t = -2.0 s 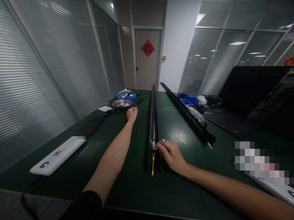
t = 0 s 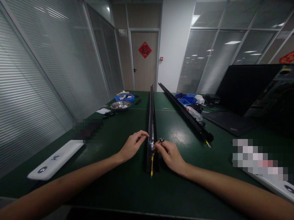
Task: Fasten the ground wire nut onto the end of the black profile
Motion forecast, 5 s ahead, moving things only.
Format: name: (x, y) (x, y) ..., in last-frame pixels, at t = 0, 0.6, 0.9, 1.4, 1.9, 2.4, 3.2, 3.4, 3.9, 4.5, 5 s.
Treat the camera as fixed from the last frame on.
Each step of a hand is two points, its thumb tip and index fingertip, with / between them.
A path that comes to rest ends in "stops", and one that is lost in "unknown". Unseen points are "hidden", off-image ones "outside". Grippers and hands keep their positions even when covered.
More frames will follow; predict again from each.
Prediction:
left hand: (145, 137)/(149, 137) (153, 152)/(154, 153) (153, 153)/(153, 154) (154, 153)/(153, 154) (154, 152)/(154, 153) (154, 152)/(154, 153) (154, 151)/(154, 153) (154, 152)/(152, 154) stops

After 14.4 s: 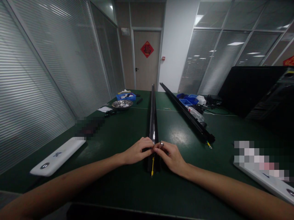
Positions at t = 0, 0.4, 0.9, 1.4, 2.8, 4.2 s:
left hand: (156, 151)/(156, 154) (156, 151)/(155, 155) (156, 152)/(156, 155) (153, 146)/(151, 146) (156, 152)/(157, 152) (156, 152)/(157, 152)
right hand: (155, 150)/(154, 153) (156, 149)/(154, 153) (156, 149)/(154, 153) (157, 147)/(156, 151) (156, 149)/(155, 151) (163, 146)/(158, 144)

